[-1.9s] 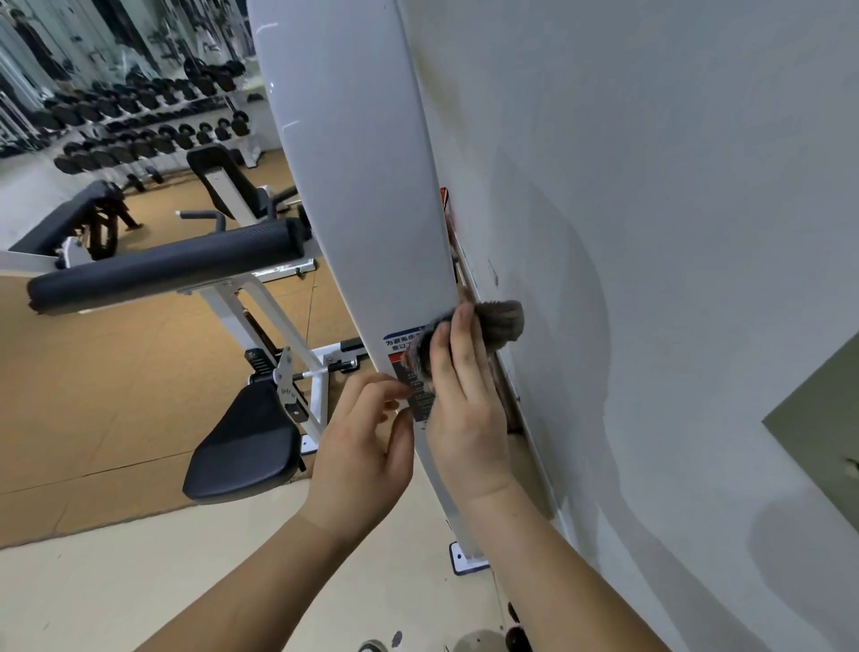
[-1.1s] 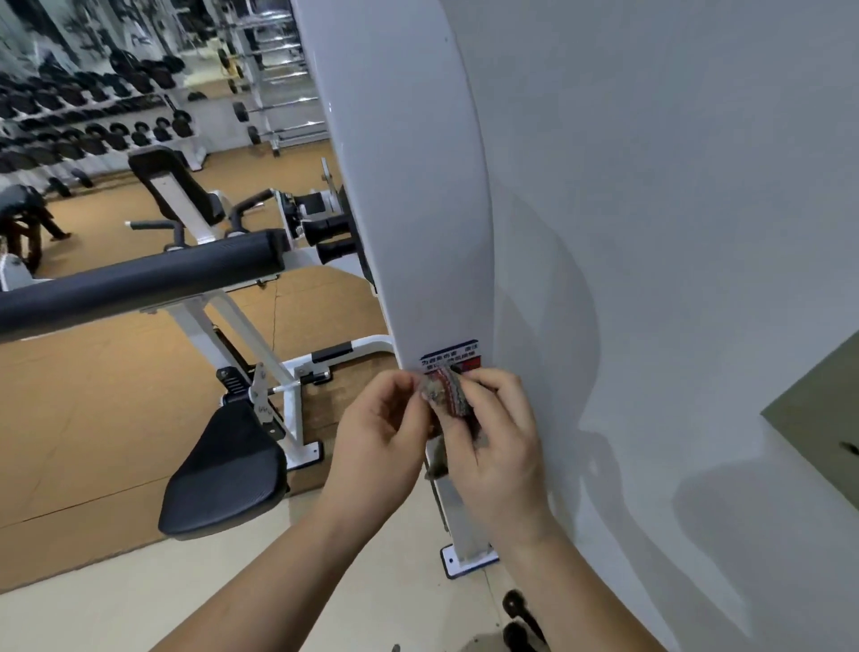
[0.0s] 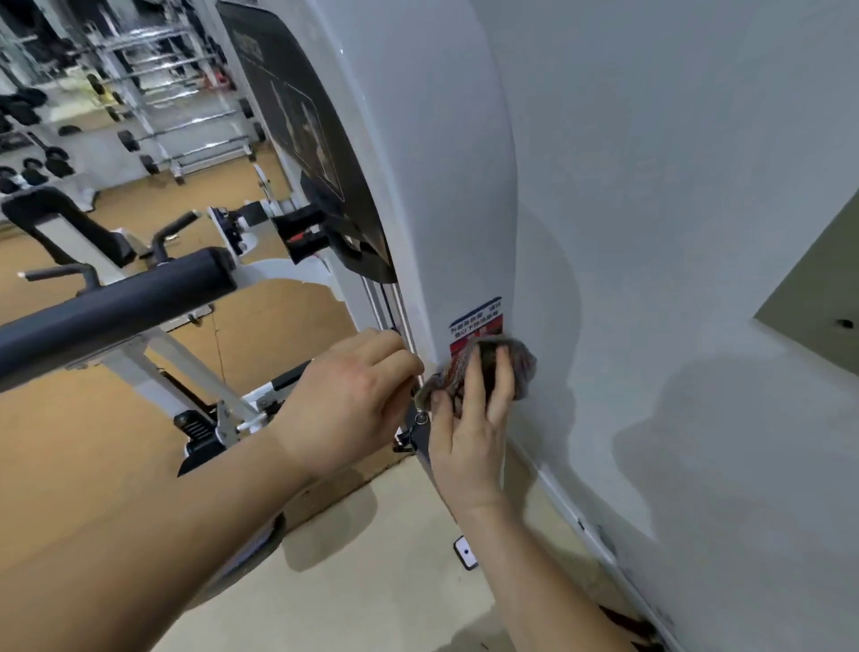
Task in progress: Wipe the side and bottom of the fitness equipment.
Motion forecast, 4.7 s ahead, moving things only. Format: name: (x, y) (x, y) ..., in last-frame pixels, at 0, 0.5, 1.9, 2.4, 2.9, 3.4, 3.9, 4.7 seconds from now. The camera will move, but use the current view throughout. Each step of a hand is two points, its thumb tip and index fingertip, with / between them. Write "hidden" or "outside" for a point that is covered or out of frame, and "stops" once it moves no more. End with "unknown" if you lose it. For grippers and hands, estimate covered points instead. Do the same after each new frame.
grey-brown cleaning cloth: (483, 368) (492, 386) (503, 414) (491, 413) (496, 419) (495, 445) (493, 482) (494, 525)
left hand: (410, 375)/(411, 375) (453, 359)/(460, 345) (464, 379)/(485, 363) (467, 447)/(464, 445) (450, 452)/(454, 462) (450, 470)/(459, 481) (451, 502)/(457, 509) (463, 525)/(466, 530)
right hand: (443, 386)/(471, 345) (448, 401)/(489, 362) (460, 408)/(507, 383) (476, 420)/(518, 384) (464, 439)/(502, 404) (463, 465)/(498, 432) (468, 494)/(494, 468) (482, 534)/(505, 512)

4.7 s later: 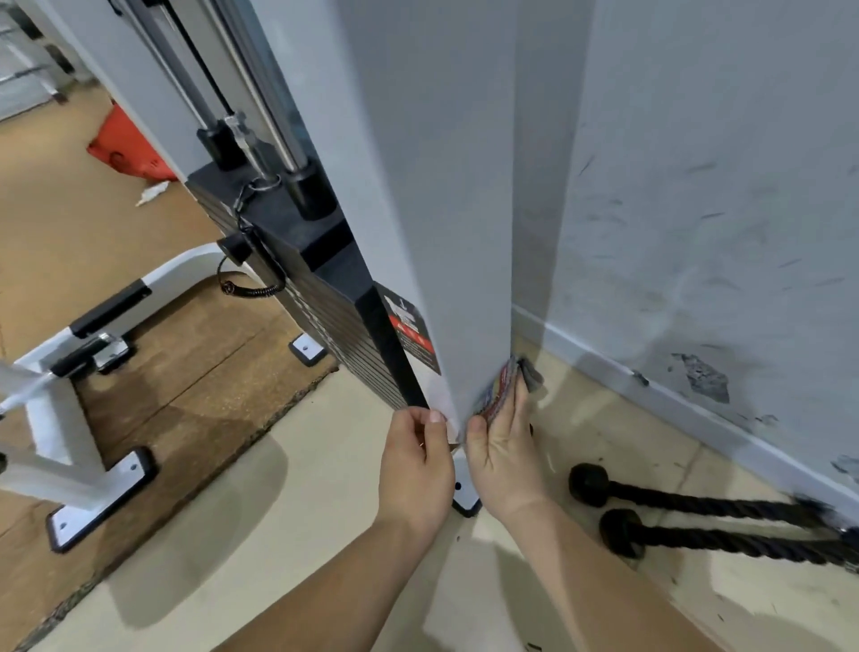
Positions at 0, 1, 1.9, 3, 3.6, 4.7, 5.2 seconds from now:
grey-brown cleaning cloth: (501, 390) (499, 434) (500, 458) (525, 411) (516, 421) (512, 421) (507, 424)
left hand: (432, 409)/(440, 421) (468, 478)/(453, 448) (475, 505)/(477, 497) (518, 518)/(510, 485) (542, 528)/(505, 472) (526, 505)/(516, 471) (518, 507)/(526, 470)
right hand: (479, 414)/(517, 359) (487, 439)/(519, 401) (503, 469)/(496, 470) (518, 434)/(505, 408) (523, 434)/(501, 412) (523, 411)/(508, 401) (514, 413)/(493, 401)

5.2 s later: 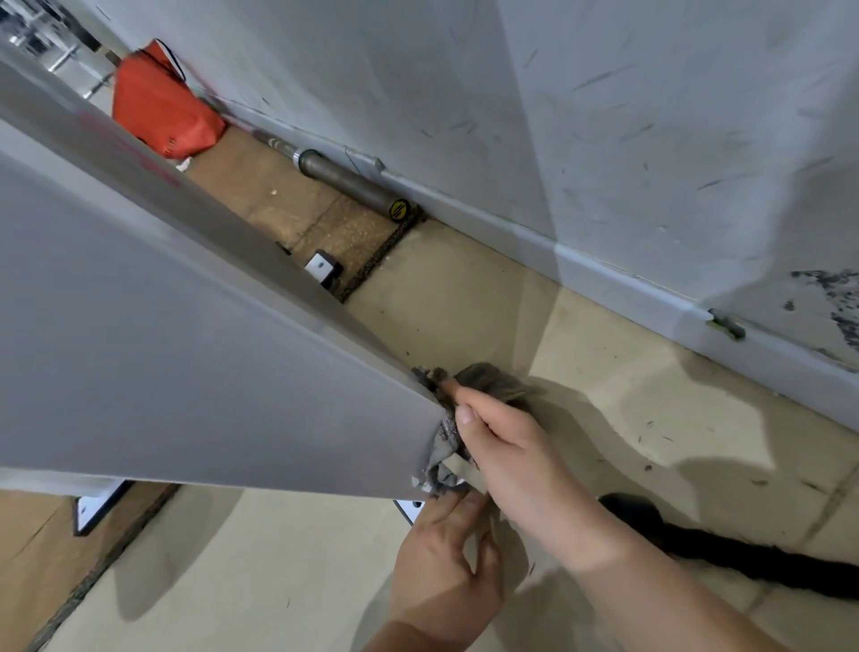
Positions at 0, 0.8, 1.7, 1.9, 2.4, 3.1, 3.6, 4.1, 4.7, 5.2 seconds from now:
grey-brown cleaning cloth: (454, 423) (406, 398) (413, 422) (412, 416) (349, 400) outside hidden hidden hidden hidden
left hand: (487, 549)/(502, 489) (459, 529)/(478, 559) (401, 567)/(431, 528) (341, 523)/(370, 435) (335, 517)/(376, 494) outside unknown
right hand: (461, 406)/(437, 385) (412, 416)/(397, 370) (401, 380)/(381, 367) (410, 382)/(382, 386) (342, 342)/(330, 319) outside unknown

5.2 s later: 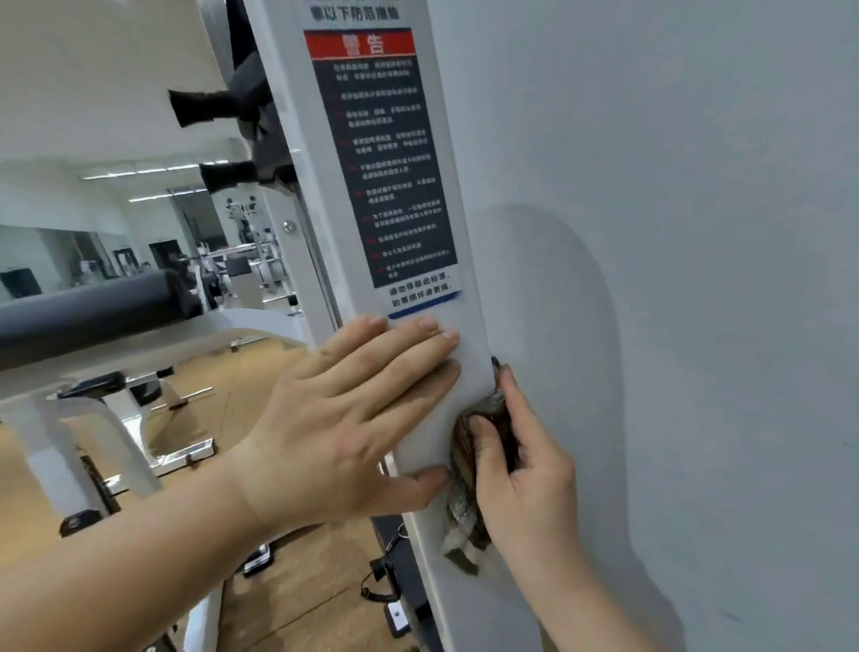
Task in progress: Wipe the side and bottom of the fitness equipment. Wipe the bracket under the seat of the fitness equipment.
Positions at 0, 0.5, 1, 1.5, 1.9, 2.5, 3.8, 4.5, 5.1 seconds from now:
grey-brown cleaning cloth: (479, 464) (427, 258) outside outside outside (51, 176) (106, 346) outside (103, 512)
left hand: (446, 446)/(442, 357) (366, 198)/(387, 134) outside outside outside outside/(21, 156) (106, 344)/(110, 342) outside (72, 530)/(84, 530)
right hand: (473, 420)/(502, 364) (431, 228)/(450, 160) outside outside outside (88, 171)/(59, 201) (119, 330)/(118, 337) outside/(13, 449) (107, 497)/(110, 494)

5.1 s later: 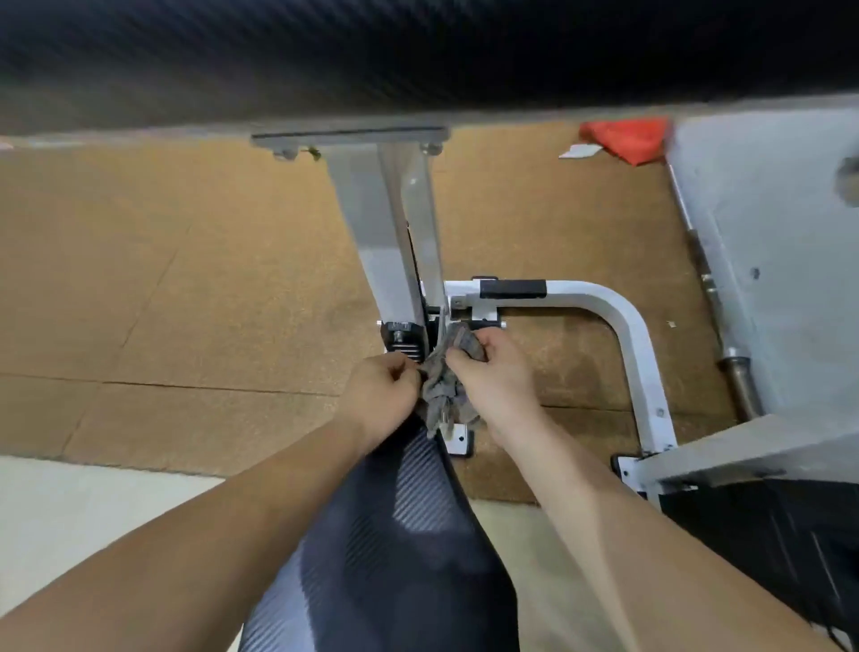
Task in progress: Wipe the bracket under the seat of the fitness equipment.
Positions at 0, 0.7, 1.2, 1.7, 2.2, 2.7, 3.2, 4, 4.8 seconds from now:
grey-brown cleaning cloth: (448, 378) (416, 256) (405, 236) (406, 241) (383, 184) (393, 256) (401, 273) (386, 257) (360, 217)
left hand: (408, 376)/(425, 389) (395, 356)/(390, 355) (393, 352)/(379, 318) (388, 352)/(379, 319) (393, 349)/(375, 314) (421, 407)/(416, 388) (422, 407)/(415, 385) (421, 407)/(416, 391) (438, 477)/(422, 410)
right hand: (451, 353)/(454, 350) (418, 278)/(404, 260) (402, 279)/(390, 246) (393, 290)/(388, 261) (367, 244)/(348, 209) (384, 309)/(388, 287) (430, 311)/(368, 296) (386, 297)/(364, 251) (359, 255)/(332, 188)

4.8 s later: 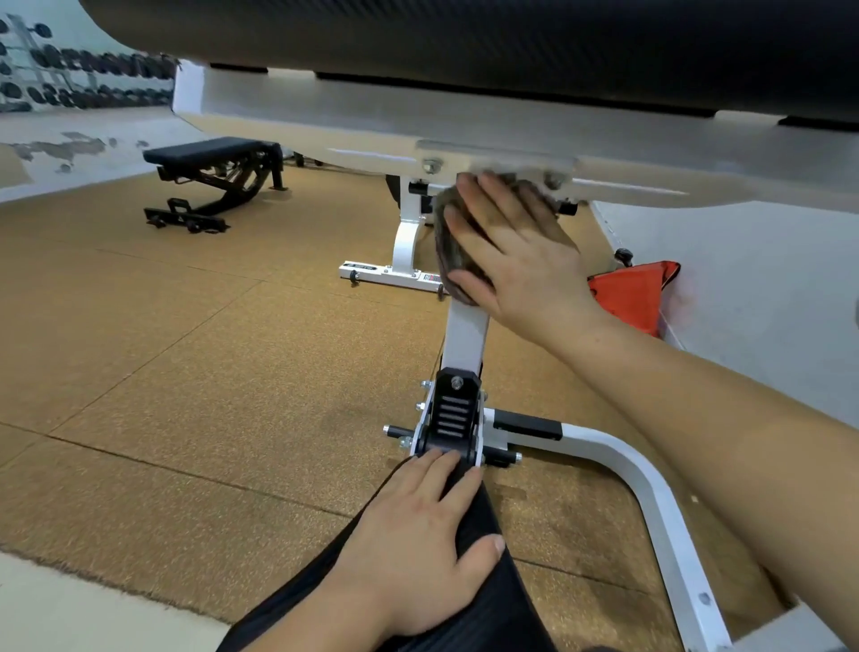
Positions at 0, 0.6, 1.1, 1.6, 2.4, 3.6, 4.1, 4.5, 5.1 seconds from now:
grey-brown cleaning cloth: (476, 229) (483, 260) (470, 292) (481, 311) (482, 353) (474, 342) (472, 355) (477, 403) (527, 397)
left hand: (503, 533)/(484, 450) (505, 523)/(483, 445) (503, 522)/(486, 445) (495, 488)/(480, 457) (458, 356)/(455, 335) (444, 370)/(457, 352) (447, 371)/(451, 349) (446, 383)/(450, 350) (464, 422)/(455, 415)
right hand: (461, 266)/(462, 197) (463, 291)/(467, 234) (463, 323)/(481, 268) (464, 334)/(501, 281) (490, 360)/(480, 335) (487, 314)/(504, 272) (486, 345)/(498, 304) (495, 402)/(475, 382) (546, 384)/(525, 381)

